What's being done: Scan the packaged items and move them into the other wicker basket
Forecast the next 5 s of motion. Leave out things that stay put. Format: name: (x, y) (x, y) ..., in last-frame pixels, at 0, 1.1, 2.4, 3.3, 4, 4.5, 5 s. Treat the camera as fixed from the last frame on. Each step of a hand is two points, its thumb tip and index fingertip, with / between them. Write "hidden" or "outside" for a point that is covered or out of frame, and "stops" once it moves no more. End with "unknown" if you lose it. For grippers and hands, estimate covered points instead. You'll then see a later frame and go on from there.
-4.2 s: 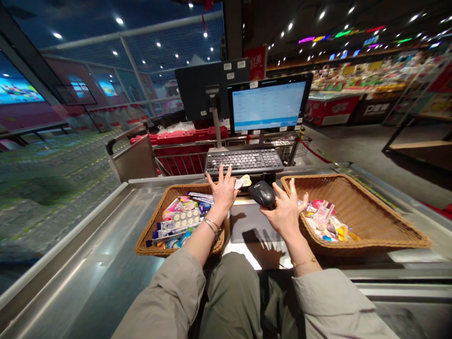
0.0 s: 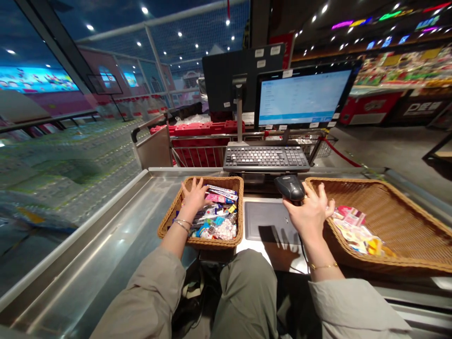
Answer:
black handheld barcode scanner: (290, 187) (291, 188) (293, 190) (306, 189) (310, 194) (310, 195) (339, 196)
pink blister pack of milk tablets: (214, 198) (214, 198) (223, 199) (253, 175) (278, 180) (281, 179) (294, 180)
left hand: (211, 200)/(209, 188) (224, 187)/(227, 191) (220, 205)/(216, 194) (249, 184)/(244, 169) (274, 189)/(271, 171) (278, 189)/(274, 170) (289, 190)/(287, 170)
right hand: (285, 196)/(289, 195) (286, 197)/(291, 195) (288, 197)/(292, 197) (302, 199)/(308, 196) (306, 204)/(311, 204) (307, 205)/(311, 204) (331, 206)/(339, 206)

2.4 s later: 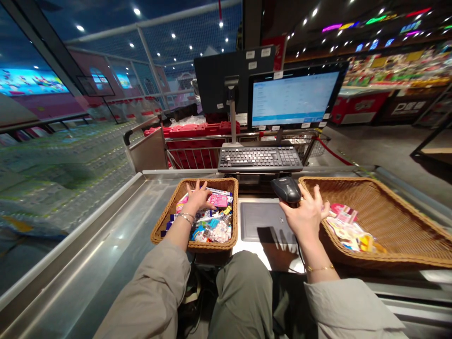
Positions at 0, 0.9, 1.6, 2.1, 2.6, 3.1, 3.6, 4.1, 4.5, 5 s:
black handheld barcode scanner: (286, 190) (299, 189) (303, 195) (303, 195) (330, 196) (414, 209) (446, 219) (380, 197) (317, 184) (286, 185)
pink blister pack of milk tablets: (218, 201) (247, 176) (273, 181) (275, 180) (287, 181) (321, 193) (354, 214) stops
left hand: (215, 207)/(211, 196) (243, 185)/(238, 170) (268, 190)/(265, 172) (272, 190)/(268, 171) (283, 190)/(280, 171) (312, 196)/(320, 177) (322, 198)/(329, 180) unknown
right hand: (282, 198)/(286, 197) (295, 199)/(301, 196) (299, 204)/(304, 204) (300, 205)/(304, 204) (323, 205)/(331, 206) (393, 214)/(439, 209) (419, 223)/outside (361, 205)/(392, 197) (308, 193)/(321, 184) (281, 193)/(285, 194)

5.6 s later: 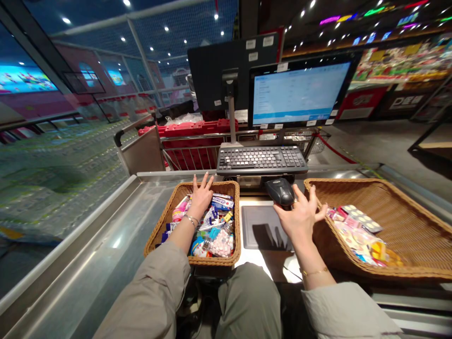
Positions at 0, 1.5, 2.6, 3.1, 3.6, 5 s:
black handheld barcode scanner: (280, 191) (286, 194) (285, 195) (286, 196) (287, 198) (284, 201)
long white-and-blue candy stick: (221, 198) (220, 202) (214, 199) (221, 189) (231, 180) (263, 180)
left hand: (211, 194)/(213, 197) (216, 207)/(220, 210) (208, 202)/(208, 200) (211, 190)/(217, 186) (218, 184)/(224, 178) (251, 185)/(255, 177)
right hand: (277, 201)/(280, 202) (281, 202)/(285, 204) (281, 204)/(286, 206) (282, 206)/(287, 207) (286, 209)/(289, 207) (283, 215)/(287, 214)

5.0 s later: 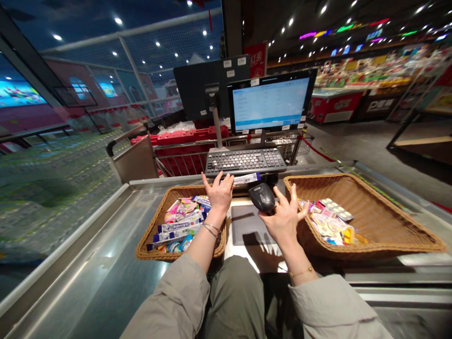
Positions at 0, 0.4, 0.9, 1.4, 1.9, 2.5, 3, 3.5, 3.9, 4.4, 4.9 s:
black handheld barcode scanner: (262, 197) (263, 197) (269, 196) (326, 188) (389, 197) (347, 181) (287, 176) (268, 184) stops
long white-and-blue candy stick: (244, 179) (246, 178) (250, 178) (281, 180) (326, 200) (316, 202) hidden hidden hidden hidden hidden
short white-and-blue candy pack: (203, 201) (203, 201) (203, 201) (203, 201) (203, 201) (203, 201) (203, 201) (206, 202) (209, 203) (198, 184) (185, 199)
left hand: (234, 184)/(237, 177) (235, 184)/(238, 177) (237, 183)/(241, 176) (267, 181)/(269, 175) (307, 193)/(314, 189) (283, 194)/(287, 184) (230, 195)/(232, 184) (213, 209)/(221, 204) (217, 209)/(220, 210) (198, 184)/(200, 181) (188, 202)/(190, 204)
right hand: (261, 209)/(265, 208) (262, 209)/(266, 208) (269, 206)/(271, 204) (316, 196)/(328, 189) (371, 203)/(394, 198) (339, 190)/(350, 182) (281, 185)/(286, 183) (265, 192)/(269, 189) (265, 194)/(269, 190) stops

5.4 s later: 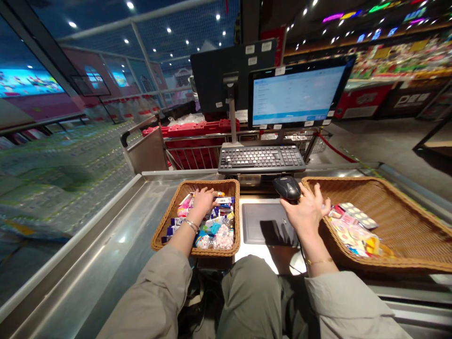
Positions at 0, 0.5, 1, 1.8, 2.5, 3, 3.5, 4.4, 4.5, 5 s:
black handheld barcode scanner: (287, 187) (287, 189) (287, 189) (284, 191) (277, 196) (276, 197) (278, 196) (324, 190) (333, 190) (419, 205)
short white-and-blue candy pack: (215, 194) (215, 195) (223, 191) (245, 179) (260, 180) (262, 180) (263, 180) (288, 180) (294, 183) (337, 206)
left hand: (218, 203)/(219, 196) (217, 204)/(218, 201) (215, 194)/(217, 191) (236, 187)/(236, 182) (252, 187)/(251, 183) (253, 187)/(252, 182) (254, 187)/(254, 181) (277, 184)/(277, 179) (282, 185)/(282, 180) (319, 196)/(327, 194)
right hand: (283, 196)/(287, 195) (283, 197)/(288, 195) (284, 198)/(287, 196) (284, 202)/(287, 200) (280, 207)/(281, 204) (280, 207)/(281, 206) (281, 207)/(282, 208) (319, 201)/(324, 198) (327, 201)/(332, 197) (402, 212)/(429, 206)

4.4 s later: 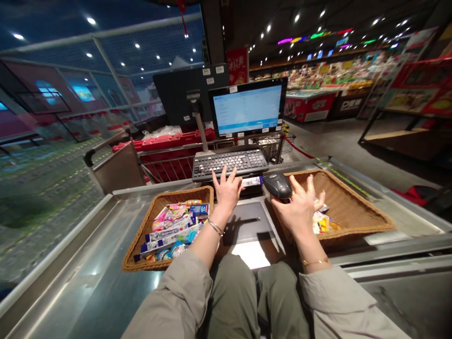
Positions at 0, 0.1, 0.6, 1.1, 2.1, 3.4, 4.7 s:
black handheld barcode scanner: (277, 186) (283, 185) (338, 187) (348, 193) (270, 183) (250, 191) (252, 191)
short white-and-blue candy pack: (251, 181) (256, 183) (290, 197) (304, 215) stops
dark blue candy pack: (200, 209) (200, 209) (200, 209) (200, 209) hidden (203, 207) (197, 198)
left hand: (243, 186)/(242, 181) (247, 186)/(247, 182) (277, 191)/(283, 188) (283, 195)/(289, 182) (223, 198)/(220, 184) (207, 210)/(207, 201) (190, 200)/(192, 198)
right hand: (273, 195)/(278, 192) (279, 194)/(284, 191) (328, 194)/(344, 187) (337, 200)/(358, 191) (266, 192)/(270, 189) (248, 198)/(252, 198) (250, 199)/(254, 200)

